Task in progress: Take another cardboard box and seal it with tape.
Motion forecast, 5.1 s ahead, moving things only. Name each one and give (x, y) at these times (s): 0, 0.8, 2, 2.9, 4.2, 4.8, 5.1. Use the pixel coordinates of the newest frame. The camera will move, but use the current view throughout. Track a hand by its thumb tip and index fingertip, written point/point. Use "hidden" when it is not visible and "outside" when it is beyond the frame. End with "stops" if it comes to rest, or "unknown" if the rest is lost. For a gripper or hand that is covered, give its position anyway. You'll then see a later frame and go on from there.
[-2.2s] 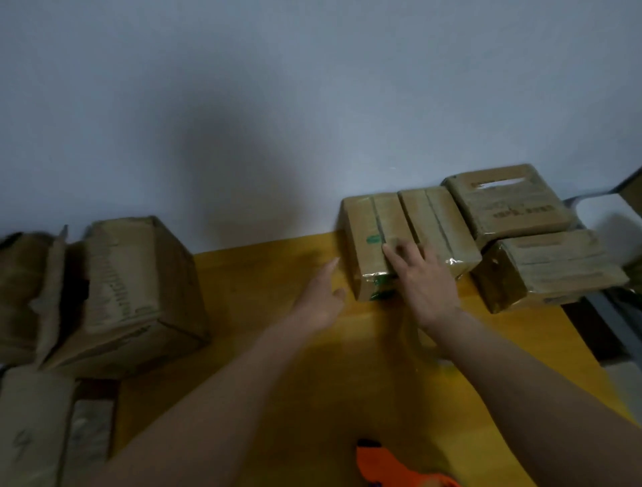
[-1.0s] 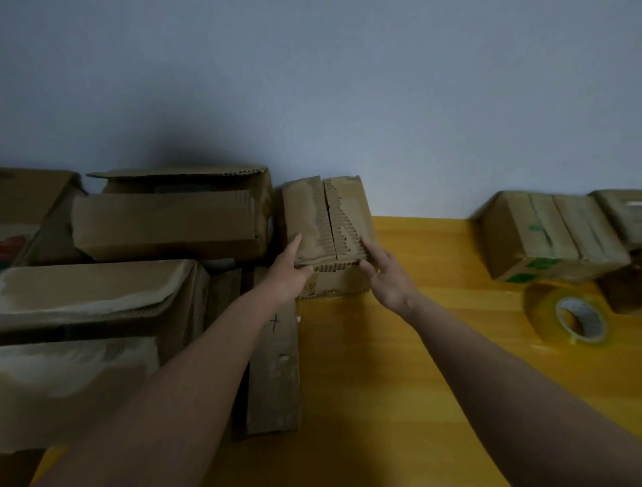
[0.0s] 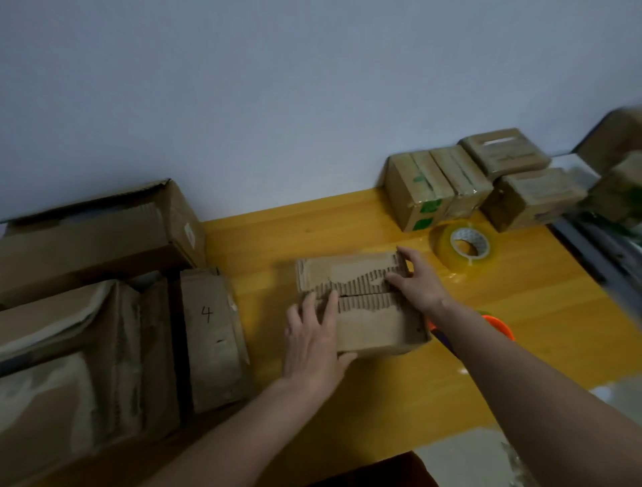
cardboard box with torn top flaps: (359, 301) (368, 309) (377, 316) (377, 316) (377, 316) (377, 316) (384, 313)
orange and blue tape dispenser: (481, 329) (481, 329) (458, 265) (422, 289) (401, 289) (408, 290) (412, 289)
left hand: (358, 350)/(333, 283) (390, 358)/(366, 290) (389, 244)/(352, 222) (346, 249)/(352, 253) (278, 301)/(276, 306) (309, 328)/(280, 316) (354, 327)/(329, 323)
right hand: (386, 271)/(396, 246) (403, 305)/(418, 273) (485, 299)/(471, 294) (431, 296)/(429, 298) (371, 291)/(402, 273) (377, 291)/(404, 278) (380, 290)/(409, 277)

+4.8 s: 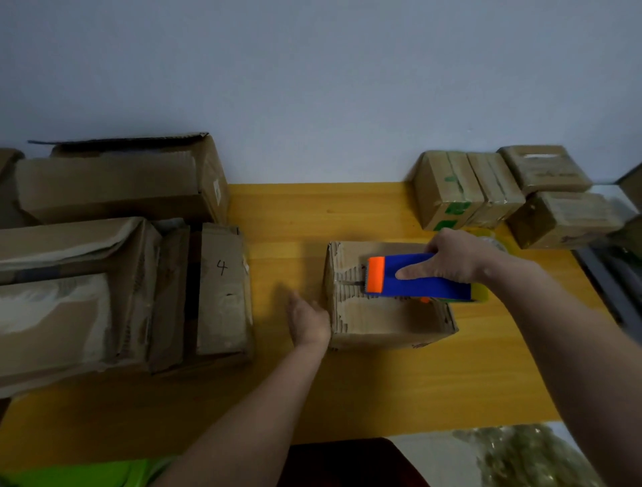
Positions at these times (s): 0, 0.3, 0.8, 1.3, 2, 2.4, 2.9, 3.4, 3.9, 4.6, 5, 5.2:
cardboard box with torn top flaps: (386, 299) (390, 300) (391, 299) (393, 289) (395, 285) (393, 287) (392, 276) (391, 277) (398, 274) (382, 280) (393, 274) (385, 274)
orange and blue tape dispenser: (421, 278) (426, 278) (443, 275) (504, 278) (536, 279) (537, 276) (548, 271) (511, 282) (475, 314) (482, 319) stops
left hand: (315, 300)/(289, 283) (361, 305)/(335, 299) (386, 342)/(353, 257) (407, 340)/(380, 253) (443, 335)/(426, 257) (468, 325)/(457, 256) (457, 319)/(452, 252) (458, 319)/(434, 244) (415, 331)/(388, 256) (383, 298)/(342, 254) (384, 322)/(361, 256) (381, 320)/(359, 256)
right hand: (391, 272)/(419, 267) (394, 272)/(425, 267) (418, 270)/(442, 266) (480, 271)/(501, 272) (517, 277)/(534, 273) (519, 272)/(538, 271) (530, 268)/(540, 269) (492, 275)/(516, 275) (462, 323)/(478, 319) (430, 262)/(417, 277) (367, 298)/(367, 264) (403, 290)/(421, 256)

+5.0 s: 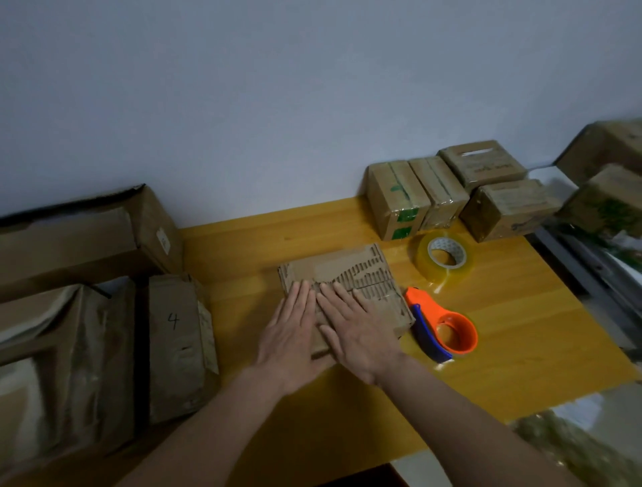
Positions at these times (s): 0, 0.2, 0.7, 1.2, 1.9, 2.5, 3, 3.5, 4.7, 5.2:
cardboard box with torn top flaps: (346, 296) (340, 297) (340, 303) (330, 326) (326, 304) (330, 296) stops
orange and blue tape dispenser: (440, 325) (440, 325) (440, 325) (440, 325) (440, 325) (435, 322) (434, 307) (423, 315) (404, 343) (383, 323)
left hand: (344, 348)/(311, 284) (342, 346)/(309, 284) (331, 353)/(300, 287) (309, 345)/(302, 284) (291, 346)/(339, 309) (322, 341)/(353, 296) (343, 281)/(347, 281) (362, 250)/(393, 260) (271, 330)/(278, 318) (268, 342)/(275, 337)
right hand: (319, 328)/(318, 291) (356, 311)/(372, 272) (370, 300)/(385, 291) (381, 315)/(387, 334) (368, 334)/(379, 341) (418, 341)/(437, 333) (435, 341)/(439, 343) (449, 347)/(433, 341) (366, 330)/(408, 320) (348, 310)/(390, 294)

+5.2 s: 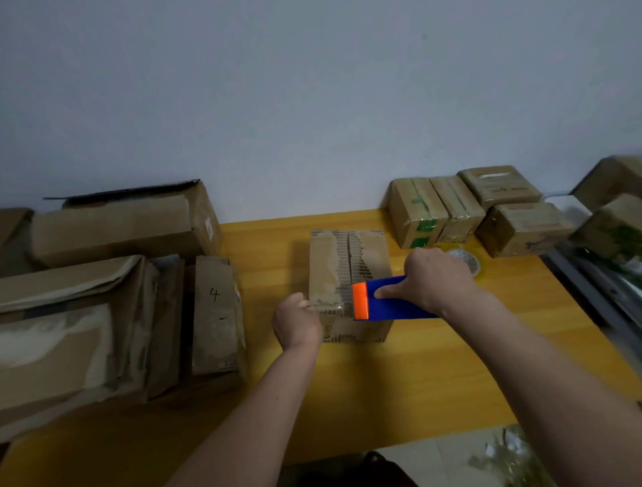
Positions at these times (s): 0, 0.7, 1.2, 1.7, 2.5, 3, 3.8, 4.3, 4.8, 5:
cardboard box with torn top flaps: (348, 283) (348, 283) (351, 282) (357, 281) (363, 276) (358, 277) (351, 276) (331, 276) (324, 268) (332, 273)
orange and blue tape dispenser: (401, 299) (393, 301) (400, 303) (452, 303) (473, 314) (453, 323) (449, 333) stops
left hand: (297, 317)/(305, 309) (308, 333)/(280, 287) (326, 348)/(331, 288) (340, 350)/(342, 285) (363, 340)/(377, 282) (378, 338)/(383, 282) (333, 344)/(338, 286) (314, 351)/(332, 300) (317, 310)/(301, 247) (323, 310)/(304, 255)
right hand: (371, 289)/(408, 278) (366, 291)/(401, 281) (374, 295)/(406, 288) (429, 291)/(459, 295) (461, 308)/(476, 310) (444, 319)/(457, 320) (389, 278)/(391, 268) (399, 241)/(387, 249) (361, 256)/(386, 246) (375, 259)/(389, 258)

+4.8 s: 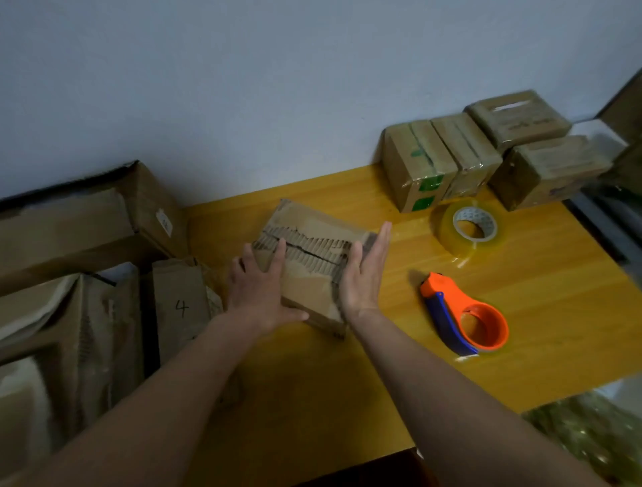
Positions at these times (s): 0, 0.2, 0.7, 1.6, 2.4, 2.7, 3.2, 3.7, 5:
cardboard box with torn top flaps: (309, 265) (320, 269) (340, 303) (352, 297) (375, 344) (378, 349) (383, 359) stops
orange and blue tape dispenser: (462, 315) (462, 315) (462, 315) (462, 315) (462, 315) (458, 310) (479, 320) (475, 369) (490, 408)
left hand: (308, 312)/(277, 236) (314, 314)/(282, 248) (362, 364)/(344, 321) (314, 254)/(286, 236) (365, 357)/(365, 318) (384, 383)/(385, 353) (424, 352)/(395, 307) (469, 361)/(471, 358) (324, 373)/(327, 374)
right hand: (355, 242)/(385, 223) (372, 242)/(390, 234) (384, 243)/(385, 233) (362, 244)/(365, 217) (410, 355)/(396, 322) (447, 349)/(471, 327) (503, 376)/(494, 365) (521, 435)/(499, 414) (504, 453)/(493, 412)

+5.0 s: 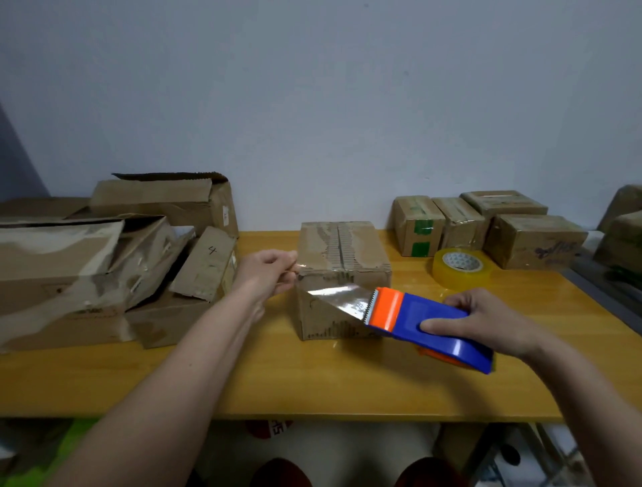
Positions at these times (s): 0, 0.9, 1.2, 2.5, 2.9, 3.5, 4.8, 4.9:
cardboard box with torn top flaps: (343, 277) (343, 277) (343, 277) (350, 264) (346, 264) (345, 269) (327, 262) (322, 263)
orange and blue tape dispenser: (429, 328) (430, 269) (431, 270) (457, 271) (457, 288) (452, 331) stops
left hand: (293, 255)/(294, 259) (283, 262)/(295, 272) (275, 287)/(268, 272) (351, 296)/(357, 244) (353, 297)/(358, 244) (327, 261)/(332, 245) (295, 233)/(282, 225) (296, 242)/(279, 232)
right hand: (423, 329)/(432, 330) (405, 246)/(433, 261) (410, 246)/(434, 259) (442, 260)/(475, 262) (435, 280)/(451, 280) (385, 264)/(385, 244) (347, 237)/(375, 234) (358, 233)/(377, 233)

